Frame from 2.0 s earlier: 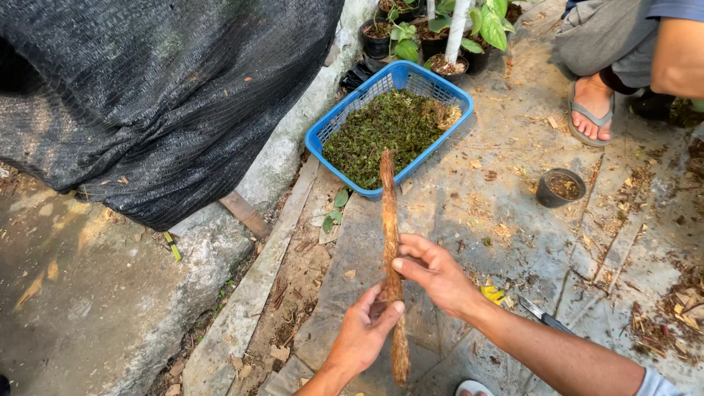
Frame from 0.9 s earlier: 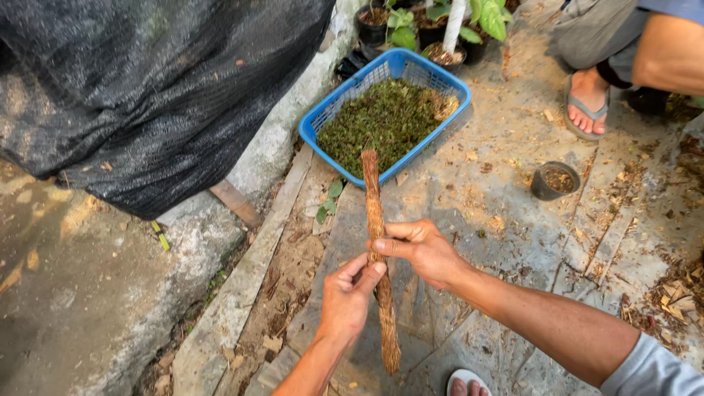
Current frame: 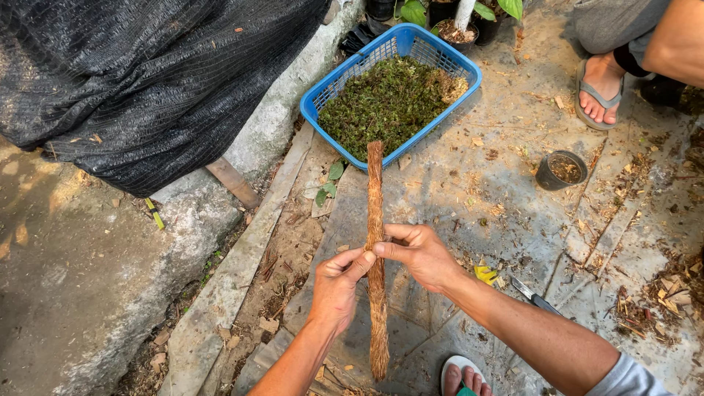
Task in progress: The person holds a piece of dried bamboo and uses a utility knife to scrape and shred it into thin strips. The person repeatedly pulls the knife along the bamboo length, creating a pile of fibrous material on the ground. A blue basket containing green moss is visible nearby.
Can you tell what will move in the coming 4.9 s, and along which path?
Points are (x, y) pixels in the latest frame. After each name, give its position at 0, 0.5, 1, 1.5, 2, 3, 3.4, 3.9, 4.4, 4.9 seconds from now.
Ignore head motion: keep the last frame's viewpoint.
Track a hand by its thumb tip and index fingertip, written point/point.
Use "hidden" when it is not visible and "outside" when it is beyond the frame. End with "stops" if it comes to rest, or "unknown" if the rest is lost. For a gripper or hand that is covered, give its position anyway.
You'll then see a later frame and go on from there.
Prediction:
thin flat bamboo stick: (375, 261) (374, 268) (372, 268) (374, 261) (372, 262) (372, 267) (354, 251) (362, 236) (371, 232) (372, 237)
brown fibrous husk: (375, 261) (374, 268) (372, 268) (374, 261) (372, 262) (371, 263) (355, 246) (361, 229) (370, 226) (372, 230)
left hand: (370, 257)/(374, 250) (368, 259)/(373, 255) (365, 258)/(370, 255) (378, 271)/(371, 249) (374, 271)/(374, 259) (365, 263)/(367, 255) (348, 248)/(348, 240) (383, 275)/(372, 256) (382, 284)/(380, 264) (376, 279)/(375, 270)
right hand: (376, 249)/(373, 245) (378, 251)/(366, 238) (375, 262)/(367, 252) (380, 256)/(375, 245) (382, 258)/(375, 251) (378, 261)/(367, 253) (367, 284)/(361, 282) (380, 271)/(373, 270) (385, 276)/(383, 265) (388, 271)/(380, 264)

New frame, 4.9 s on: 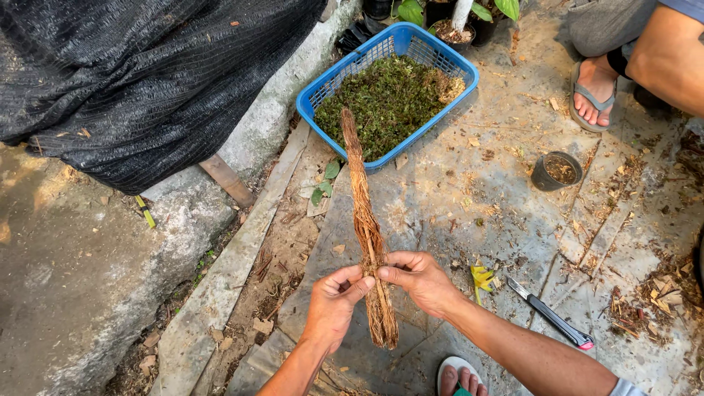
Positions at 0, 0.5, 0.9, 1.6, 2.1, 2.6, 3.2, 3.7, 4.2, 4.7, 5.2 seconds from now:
thin flat bamboo stick: (367, 238) (369, 240) (367, 239) (388, 253) (374, 263) (385, 271) (374, 271) (372, 273) (336, 286) (365, 290) (359, 288)
brown fibrous husk: (367, 231) (369, 233) (368, 235) (390, 246) (388, 257) (396, 252) (399, 271) (405, 260) (453, 266) (428, 268) (428, 268)
left hand: (371, 281)/(370, 272) (366, 280)/(362, 278) (378, 292)/(371, 283) (370, 302)/(367, 293) (363, 291)/(363, 290) (370, 296)/(371, 289) (369, 281)/(371, 288) (360, 289)/(356, 299) (329, 291)/(329, 331) (348, 299)/(353, 336) (363, 291)/(372, 300)
right hand: (383, 273)/(375, 265) (379, 273)/(376, 270) (379, 280)/(377, 277) (376, 268)/(377, 244) (382, 270)/(376, 248) (386, 261)/(390, 233) (394, 253)/(389, 259) (395, 254)/(402, 235) (440, 220)/(436, 228) (394, 244)/(403, 198) (388, 285)/(373, 256)

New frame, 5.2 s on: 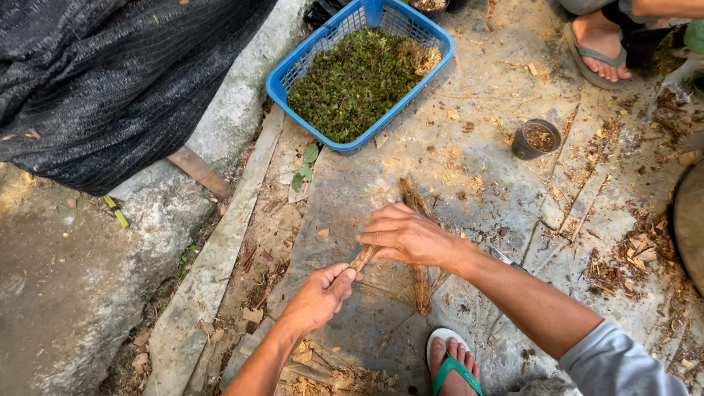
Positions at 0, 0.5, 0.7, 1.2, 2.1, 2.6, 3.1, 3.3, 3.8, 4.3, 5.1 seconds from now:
thin flat bamboo stick: (348, 273) (347, 287) (348, 285) (339, 291) (313, 320) (330, 304) (351, 266) (379, 228) (407, 192) (372, 239) (374, 250)
left hand: (352, 275)/(361, 283) (359, 294)/(364, 295) (350, 285)/(360, 295) (359, 294)/(361, 289) (355, 291)/(351, 280) (347, 283)/(357, 286) (351, 270)/(364, 264) (348, 298)/(358, 291) (343, 291)/(351, 273) (357, 279)/(363, 271) (351, 293)/(358, 282)
right hand: (376, 268)/(358, 240) (375, 281)/(363, 263) (378, 281)/(368, 264) (371, 278)/(359, 266) (367, 243)/(371, 245) (413, 198)/(416, 193) (381, 181)/(377, 171) (422, 136)/(416, 132) (456, 117)/(453, 104) (391, 202)/(380, 199) (412, 187)/(417, 168)

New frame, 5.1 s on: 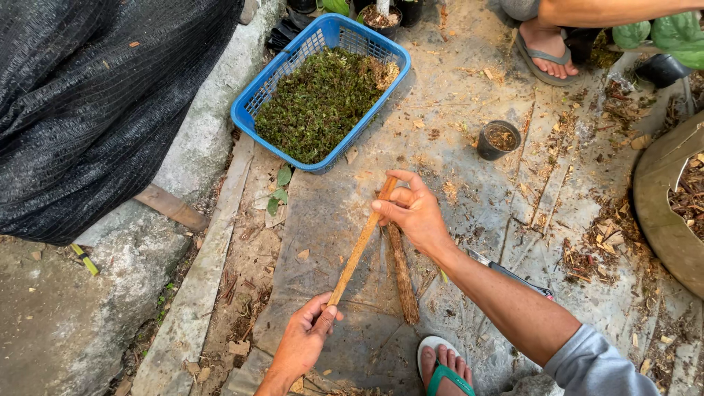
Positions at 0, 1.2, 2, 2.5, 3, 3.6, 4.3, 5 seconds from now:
thin flat bamboo stick: (352, 264) (355, 289) (335, 296) (366, 293) (369, 301) (367, 302) (362, 297) (357, 288)
black utility knife with pink end: (512, 276) (512, 276) (515, 278) (420, 283) (409, 277) (422, 263) (452, 217) (393, 270)
left hand: (334, 310)/(340, 298) (363, 277)/(365, 257) (341, 283)/(341, 278) (364, 284)/(367, 270) (369, 293)/(373, 279) (368, 293)/(373, 280) (359, 298)/(365, 284) (360, 288)/(361, 272)
right hand: (381, 199)/(384, 179) (372, 215)/(360, 202) (498, 275)/(505, 260) (407, 294)/(400, 269) (401, 275)/(393, 255) (406, 259)/(392, 249) (436, 212)/(435, 196) (384, 270)/(374, 248)

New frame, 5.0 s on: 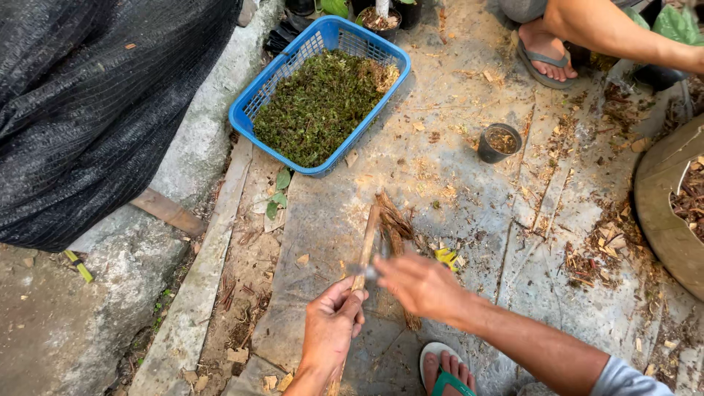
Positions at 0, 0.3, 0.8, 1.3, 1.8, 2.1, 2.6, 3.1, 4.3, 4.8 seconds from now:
thin flat bamboo stick: (356, 295) (359, 295) (358, 306) (356, 305) (354, 304) (355, 304) (351, 307) (348, 298) (359, 301) (359, 314)
black utility knife with pink end: (394, 277) (391, 278) (398, 265) (397, 248) (391, 267) (396, 255) (403, 250) (435, 218) (408, 270) (414, 238)
left hand: (360, 295)/(360, 278) (366, 296)/(362, 279) (367, 300)/(359, 283) (364, 299)/(361, 284) (361, 293)/(360, 279) (363, 296)/(361, 281) (359, 293)/(356, 280) (357, 298)/(355, 280) (368, 300)/(366, 286) (370, 306)/(370, 292)
right hand: (384, 277)/(374, 254) (382, 279)/(375, 252) (382, 265)/(375, 243) (387, 250)/(383, 226) (383, 269)/(377, 243) (386, 262)/(379, 237) (389, 251)/(380, 231) (425, 215)/(423, 197) (399, 273)/(394, 246) (406, 248)/(403, 224)

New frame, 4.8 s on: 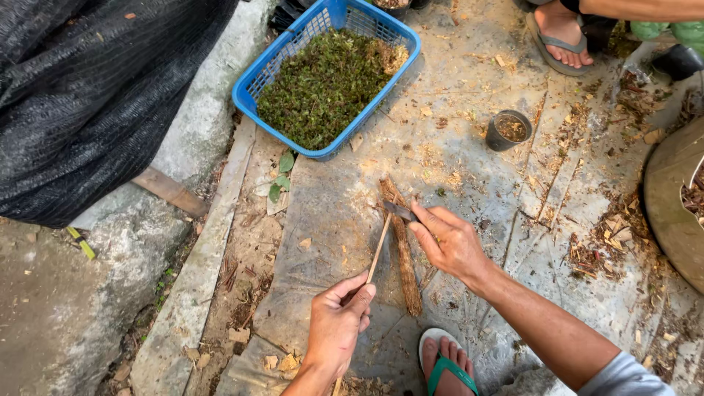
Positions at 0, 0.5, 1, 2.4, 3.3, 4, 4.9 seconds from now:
thin flat bamboo stick: (362, 299) (362, 297) (362, 290) (375, 268) (353, 278) (357, 277) (367, 281)
black utility knife with pink end: (422, 223) (426, 218) (434, 229) (420, 175) (386, 249) (395, 236) (436, 202)
left hand: (374, 292)/(374, 278) (369, 292)/(370, 279) (373, 290)/(367, 271) (373, 270)/(390, 284) (359, 278)/(358, 257) (363, 285)/(359, 265) (373, 295)/(372, 269)
right hand: (411, 234)/(409, 210) (416, 223)/(416, 200) (414, 231)/(409, 220) (390, 178)/(386, 174) (373, 256)/(365, 227) (382, 241)/(372, 222) (414, 204)/(413, 199)

